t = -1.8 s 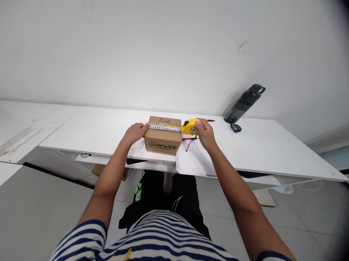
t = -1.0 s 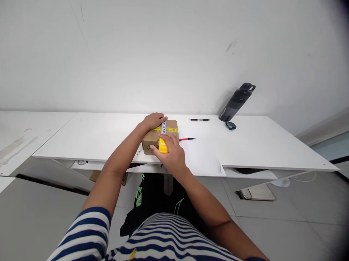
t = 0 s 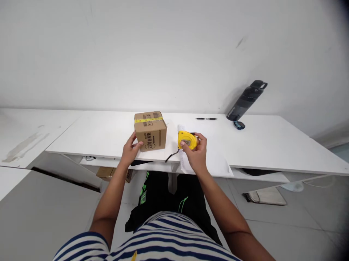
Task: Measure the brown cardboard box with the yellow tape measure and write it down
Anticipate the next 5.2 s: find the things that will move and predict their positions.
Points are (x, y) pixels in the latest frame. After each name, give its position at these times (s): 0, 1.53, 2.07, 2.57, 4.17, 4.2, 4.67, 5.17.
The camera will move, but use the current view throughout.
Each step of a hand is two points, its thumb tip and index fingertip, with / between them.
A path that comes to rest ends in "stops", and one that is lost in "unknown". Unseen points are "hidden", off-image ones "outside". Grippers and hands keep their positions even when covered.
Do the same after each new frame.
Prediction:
yellow tape measure: (187, 141) (174, 118) (177, 116) stops
red pen: (191, 137) (191, 137) (191, 137) (204, 127) (203, 145) stops
left hand: (142, 140)/(137, 129) (145, 118)/(144, 121) (145, 117)/(145, 119) (145, 116)/(145, 119) (145, 117)/(143, 115) stops
right hand: (182, 141)/(193, 133) (176, 123)/(168, 113) (194, 120)/(195, 112) (198, 131)/(194, 135) (190, 143)/(192, 150) stops

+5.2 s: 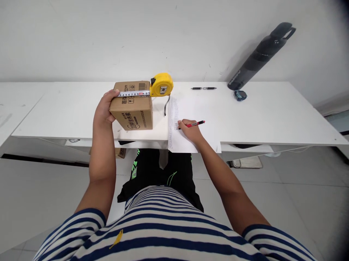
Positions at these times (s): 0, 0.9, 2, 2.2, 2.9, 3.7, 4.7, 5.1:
brown cardboard box: (132, 106) hidden (124, 101) (124, 101) (131, 112) (132, 112) (100, 127) (112, 124)
yellow tape measure: (161, 85) hidden (159, 135) (152, 130) (158, 87) (144, 119) (175, 117) (163, 125)
red pen: (192, 125) (176, 128) stops
right hand: (179, 122)/(181, 130) (184, 120)/(180, 112) (155, 148)/(176, 131) (155, 135)/(160, 118) (158, 94)/(153, 78) (132, 121)/(134, 107) (169, 116)/(186, 107) (155, 129)/(169, 111)

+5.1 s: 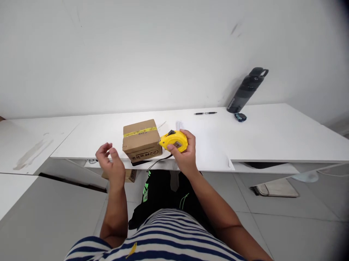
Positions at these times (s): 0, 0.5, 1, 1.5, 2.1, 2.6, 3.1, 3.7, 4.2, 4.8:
yellow tape measure: (174, 141) (160, 150) (162, 122) (163, 124) (165, 131) (164, 129) (164, 129) (164, 129) (166, 130) (163, 129)
red pen: (187, 141) (187, 141) (187, 141) (187, 141) (187, 141) (190, 144) (195, 132) (199, 142) stops
left hand: (118, 148)/(113, 141) (132, 147)/(127, 159) (125, 134)/(125, 140) (125, 136)/(128, 140) (126, 135)/(126, 138) (126, 133)/(127, 136) (125, 132)/(127, 135) (126, 132)/(127, 135) (127, 134)/(128, 137) (124, 135)/(127, 137)
right hand: (168, 144)/(179, 131) (160, 156)/(158, 138) (160, 127)/(158, 114) (161, 130)/(159, 118) (174, 127)/(171, 117) (195, 138)/(188, 137) (194, 136)/(192, 134) (184, 141)/(192, 148) stops

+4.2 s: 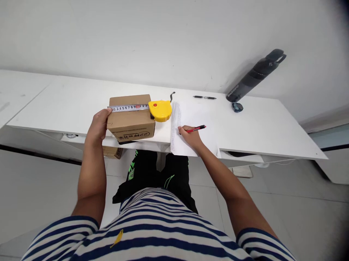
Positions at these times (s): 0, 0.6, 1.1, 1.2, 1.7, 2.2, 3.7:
yellow tape measure: (160, 110) (156, 109) (156, 109) (155, 109) (154, 110) (155, 115) (149, 137)
red pen: (194, 130) (194, 129) (194, 129) (195, 129) (195, 129) (191, 131) (185, 124)
left hand: (111, 109)/(112, 113) (107, 110)/(112, 114) (108, 110)/(106, 113) (107, 111)/(106, 113) (107, 111)/(103, 119) (106, 115)/(104, 124) (135, 127)/(129, 138)
right hand: (179, 128)/(182, 135) (179, 127)/(183, 135) (180, 127)/(185, 135) (180, 127)/(185, 135) (181, 129)/(185, 136) (185, 125)/(186, 122) (148, 145)/(143, 128)

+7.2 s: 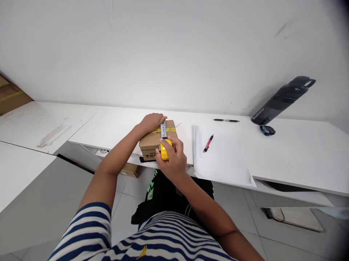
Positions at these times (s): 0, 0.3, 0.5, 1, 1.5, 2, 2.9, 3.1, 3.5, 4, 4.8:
brown cardboard box: (157, 141) (157, 141) (156, 141) (158, 141) (159, 143) (160, 143) (172, 137) (172, 137) (172, 137) (173, 137) (171, 129)
yellow tape measure: (166, 149) (165, 146) (166, 143) (172, 151) (174, 152) (196, 143) (194, 123) (189, 131) (201, 121) (202, 121) (194, 179)
left hand: (166, 117)/(162, 124) (168, 119)/(162, 121) (168, 119)/(162, 123) (165, 117)/(168, 109) (165, 120)/(165, 119) (174, 132)/(169, 129) (157, 149)/(154, 137) (156, 139)/(163, 144) (157, 117)/(148, 126) (161, 123)/(157, 132) (193, 183)/(195, 171)
right hand: (159, 149)/(159, 140) (159, 146)/(157, 136) (162, 143)/(159, 134) (166, 152)/(163, 143) (167, 153)/(164, 145) (191, 144)/(204, 135) (190, 125)/(191, 115) (185, 142)/(187, 122) (197, 131)/(202, 111) (198, 126)/(203, 109) (198, 195)/(205, 172)

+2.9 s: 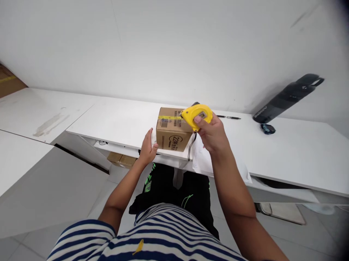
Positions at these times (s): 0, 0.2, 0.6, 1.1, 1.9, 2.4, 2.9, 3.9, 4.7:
brown cardboard box: (174, 130) (174, 130) (174, 130) (173, 130) (171, 122) stops
yellow tape measure: (197, 116) (193, 124) (205, 115) (204, 115) (193, 172) (191, 161) (189, 150) stops
red pen: (212, 138) (212, 138) (212, 138) (212, 138) (212, 138) (209, 135) (208, 130) (222, 142) (222, 141)
left hand: (157, 142)/(154, 130) (158, 132)/(164, 137) (159, 109)/(149, 118) (162, 115)/(157, 124) (192, 176)/(194, 165) (198, 170)/(197, 156) (199, 150)/(195, 149) (199, 148)/(196, 149) (197, 149)/(194, 150)
right hand: (194, 118)/(195, 108) (188, 135)/(190, 115) (200, 125)/(207, 105) (200, 121)/(206, 102) (196, 188)/(204, 166) (215, 133)/(210, 129) (214, 133)/(212, 133) (204, 139)/(205, 147) (206, 139)/(206, 146)

